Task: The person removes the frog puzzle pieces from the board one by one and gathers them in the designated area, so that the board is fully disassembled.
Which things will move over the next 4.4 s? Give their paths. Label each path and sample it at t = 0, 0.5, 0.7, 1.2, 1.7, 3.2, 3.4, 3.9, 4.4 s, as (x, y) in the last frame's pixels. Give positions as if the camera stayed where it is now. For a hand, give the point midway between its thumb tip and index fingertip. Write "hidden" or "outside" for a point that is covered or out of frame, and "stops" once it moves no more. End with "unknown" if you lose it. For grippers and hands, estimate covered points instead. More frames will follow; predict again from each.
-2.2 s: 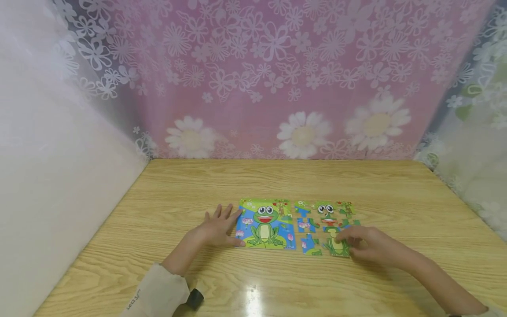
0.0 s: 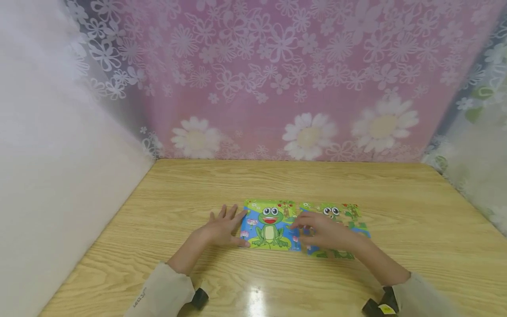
blue and green corner puzzle piece: (292, 243) (292, 241) (292, 241) (292, 240) (299, 228) (369, 250) (369, 250) (369, 251) hidden
right hand: (299, 235) (292, 238) (292, 236) (293, 236) (307, 227) (374, 249) stops

